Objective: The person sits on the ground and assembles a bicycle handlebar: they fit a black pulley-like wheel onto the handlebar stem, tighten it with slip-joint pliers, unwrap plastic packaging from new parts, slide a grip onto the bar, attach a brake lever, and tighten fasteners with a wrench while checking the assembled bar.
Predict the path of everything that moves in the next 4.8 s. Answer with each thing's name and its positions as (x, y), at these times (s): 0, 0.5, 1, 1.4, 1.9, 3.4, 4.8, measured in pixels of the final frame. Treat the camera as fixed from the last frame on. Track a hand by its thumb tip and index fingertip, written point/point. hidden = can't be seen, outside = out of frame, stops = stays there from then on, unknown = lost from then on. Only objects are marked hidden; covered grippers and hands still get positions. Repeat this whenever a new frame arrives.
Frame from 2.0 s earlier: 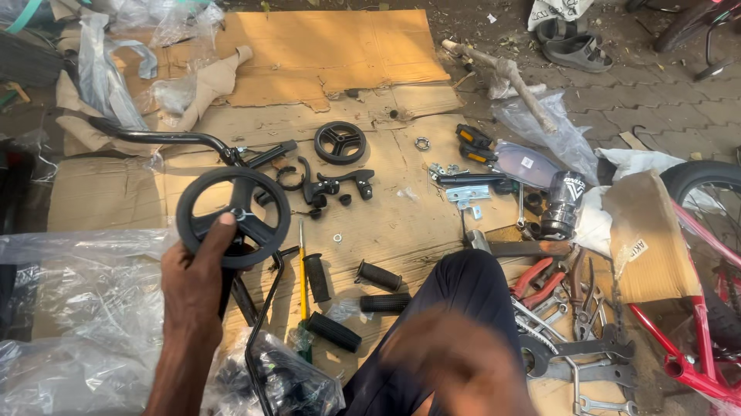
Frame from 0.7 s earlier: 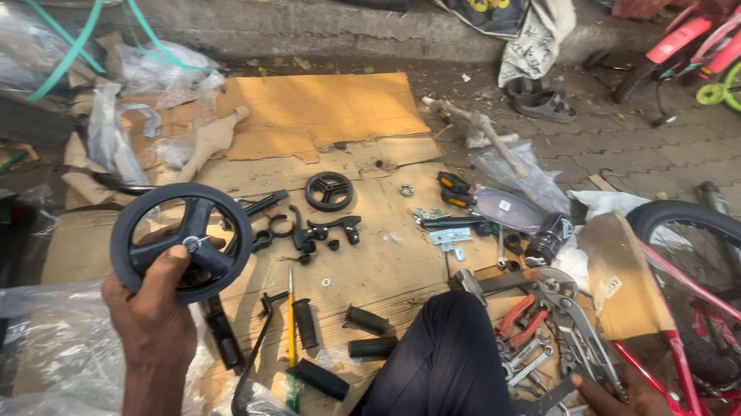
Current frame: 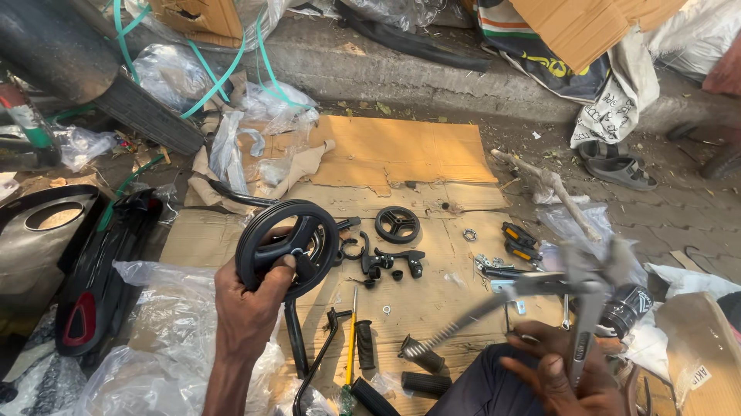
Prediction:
black training wheel with attached bracket: (288, 248) (319, 257) (327, 262) (333, 264) (335, 264) (330, 265) (366, 321)
silver slip-joint pliers: (585, 295) (486, 323) (387, 319) (384, 320) (386, 319) (396, 337) (420, 359)
left hand: (291, 262)/(292, 235) (317, 272)/(320, 244) (326, 282)/(320, 243) (327, 287)/(326, 246) (334, 285)/(327, 244) (307, 256)/(335, 244) (348, 286)/(354, 327)
right hand: (547, 353)/(536, 335) (444, 365)/(428, 337) (394, 363)/(387, 341) (390, 364)/(383, 340) (384, 360)/(384, 334) (391, 394)/(374, 375) (451, 394)/(427, 345)

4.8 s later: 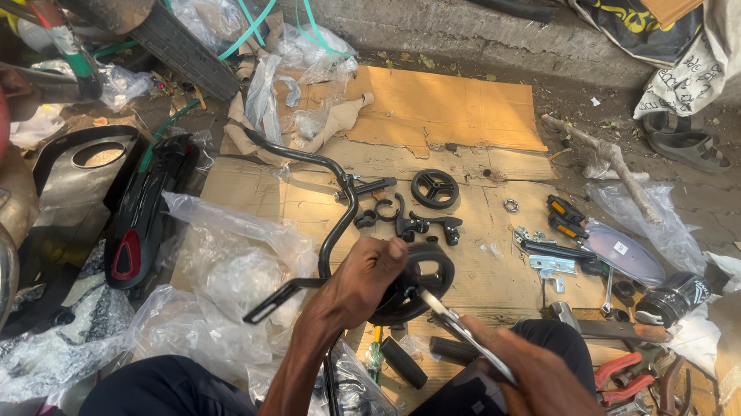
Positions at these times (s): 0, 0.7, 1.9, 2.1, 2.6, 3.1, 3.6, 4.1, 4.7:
black training wheel with attached bracket: (410, 283) (380, 243) (395, 251) (386, 245) (397, 256) (403, 264) (388, 253) (305, 220) (354, 239)
silver slip-joint pliers: (457, 327) (449, 309) (426, 310) (429, 319) (433, 310) (433, 315) (438, 317) (425, 367) (425, 354)
left hand: (397, 245)/(395, 288) (314, 220)/(381, 220) (340, 216)/(387, 222) (325, 199)/(393, 232) (351, 203)/(399, 244) (370, 216)/(398, 269) (339, 202)/(391, 238) (243, 187)/(300, 201) (338, 205)/(362, 201)
right hand: (487, 364)/(467, 313) (486, 361)/(422, 344) (446, 367)/(412, 344) (462, 370)/(417, 346) (471, 355)/(432, 336) (467, 361)/(429, 349) (466, 365)/(431, 351) (444, 382)/(436, 357) (421, 252)/(432, 245)

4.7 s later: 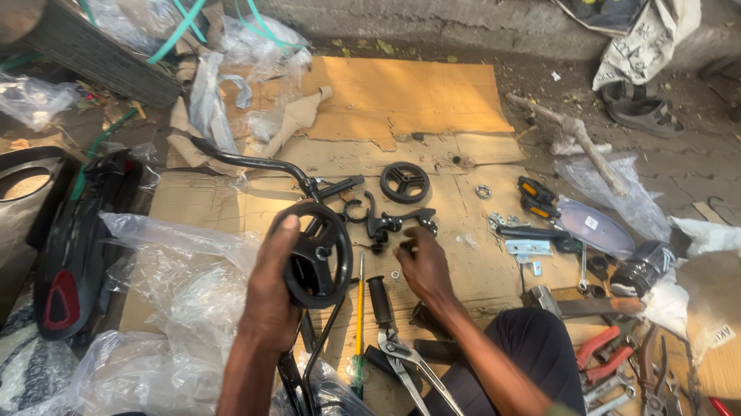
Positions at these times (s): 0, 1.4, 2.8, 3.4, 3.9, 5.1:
black training wheel with attached bracket: (313, 254) (376, 255) (283, 236) (344, 220) (516, 140) (513, 161)
silver slip-joint pliers: (405, 363) (405, 363) (395, 307) (388, 307) stops
small black plastic cap: (406, 244) (381, 283) hidden hidden hidden hidden
left hand: (288, 221)/(318, 210) (372, 262)/(378, 222) (242, 219)/(272, 209) (283, 258)/(323, 243) (297, 254)/(336, 274) (242, 272)/(218, 276)
right hand: (394, 250)/(405, 241) (395, 268)/(398, 270) (393, 341)/(409, 294) (396, 334)/(380, 317) (525, 193)/(509, 200) (334, 347)/(336, 343)

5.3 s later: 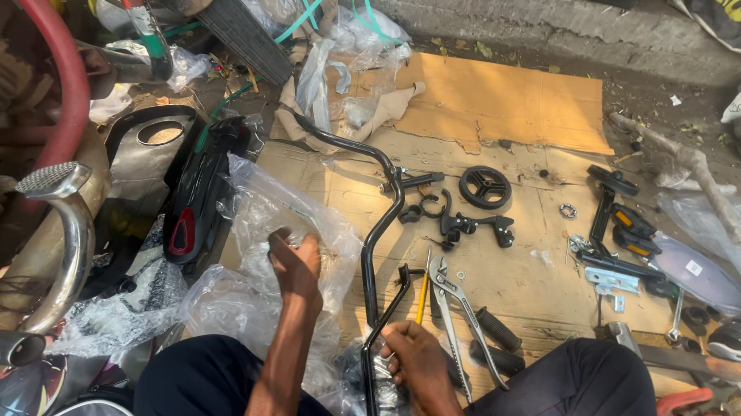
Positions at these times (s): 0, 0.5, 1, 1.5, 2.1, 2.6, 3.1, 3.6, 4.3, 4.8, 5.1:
black three-spoke training wheel: (485, 187) (485, 187) (485, 187) (508, 199) (465, 253) (473, 250) (389, 205) (401, 222) (421, 240) (429, 244) (433, 248)
bent black metal wheel bracket: (377, 328) (397, 321) (368, 296) (360, 297) (398, 307) (403, 307) (357, 324) (341, 333) hidden hidden hidden
small silver washer: (460, 275) (460, 275) (460, 275) (460, 275) (460, 275) (460, 275) (460, 275) (461, 275) (462, 275) (453, 248) (449, 248)
left hand: (311, 233)/(291, 230) (420, 272)/(395, 270) (401, 242)/(378, 235) (390, 239)/(390, 229) (436, 273)/(434, 242) (436, 279)/(431, 246) (395, 243)/(398, 233) (412, 242)/(403, 244) (430, 259)/(419, 264) (438, 269)/(428, 264) (443, 274)/(431, 267)
right hand: (384, 327)/(388, 331) (399, 326)/(413, 300) (476, 188)/(522, 181) (509, 197)/(517, 196) (476, 267)/(482, 242) (457, 269)/(473, 238) (498, 267)/(494, 261) (472, 278)/(467, 273) (461, 274)/(463, 271) (457, 253)/(457, 250) (456, 247)/(450, 243)

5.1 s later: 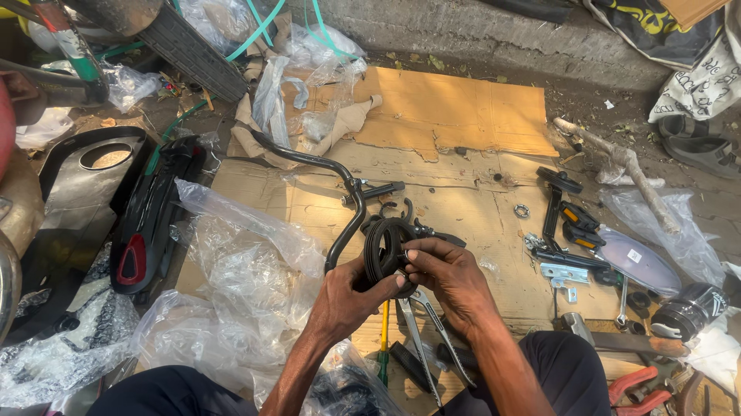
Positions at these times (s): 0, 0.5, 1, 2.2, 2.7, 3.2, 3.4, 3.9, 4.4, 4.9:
silver slip-joint pliers: (421, 319) (421, 319) (421, 319) (421, 319) (421, 319) (421, 319) (421, 319) (412, 308) (459, 300) (426, 283)
black three-spoke training wheel: (390, 257) (398, 255) (401, 255) (408, 260) (408, 264) (402, 260) (398, 265) (359, 204) (359, 222) (370, 226)
bent black metal wheel bracket: hidden (310, 334) hidden (313, 332) (314, 331) (334, 315) (343, 308) (367, 288) (356, 281) (360, 285)
left hand: (401, 282)/(391, 275) (412, 293)/(395, 269) (413, 294)/(400, 273) (418, 301)/(402, 260) (413, 301)/(400, 275) (403, 292)/(396, 275) (399, 285)/(392, 273) (354, 210)/(363, 200) (358, 220)/(359, 203) (372, 224)/(377, 210)
right hand: (413, 254)/(408, 250) (416, 267)/(413, 253) (419, 269)/(419, 256) (428, 254)/(426, 249) (428, 259)/(423, 251) (430, 275)/(412, 256) (430, 272)/(418, 255) (405, 356)/(432, 308) (447, 325)/(439, 303) (437, 319)/(423, 306)

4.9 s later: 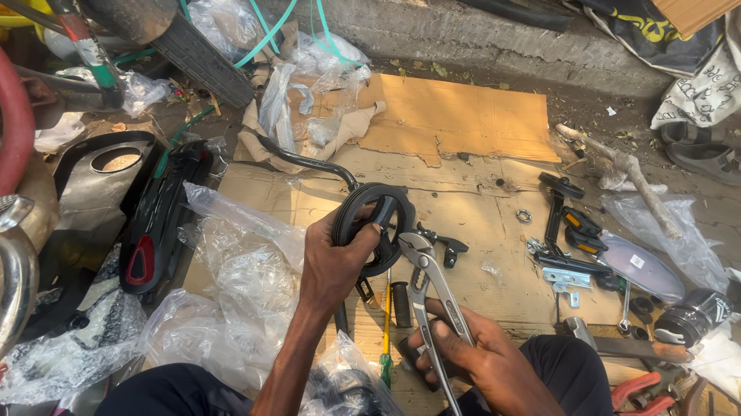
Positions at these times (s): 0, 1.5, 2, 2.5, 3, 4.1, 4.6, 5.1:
silver slip-joint pliers: (428, 284) (463, 280) (488, 253) (421, 298) (428, 303) (410, 340) (400, 337) (392, 337)
black three-spoke training wheel: (374, 229) (406, 242) (414, 246) (377, 236) (394, 246) (363, 299) (348, 282) (357, 293)
bent black metal wheel bracket: (364, 287) hidden hidden hidden hidden (374, 213) (348, 189) (367, 192)
left hand: (376, 226)/(380, 213) (403, 247)/(406, 235) (411, 253)/(413, 243) (377, 243)/(379, 221) (391, 258)/(393, 244) (378, 255)/(370, 247) (360, 232)/(365, 230) (372, 244)/(373, 250)
right hand: (439, 320)/(426, 308) (491, 318)/(468, 280) (532, 271)/(500, 240) (432, 328)/(409, 324) (429, 343)/(402, 336) (415, 369)/(405, 353) (426, 377)/(394, 360) (429, 364)/(387, 367)

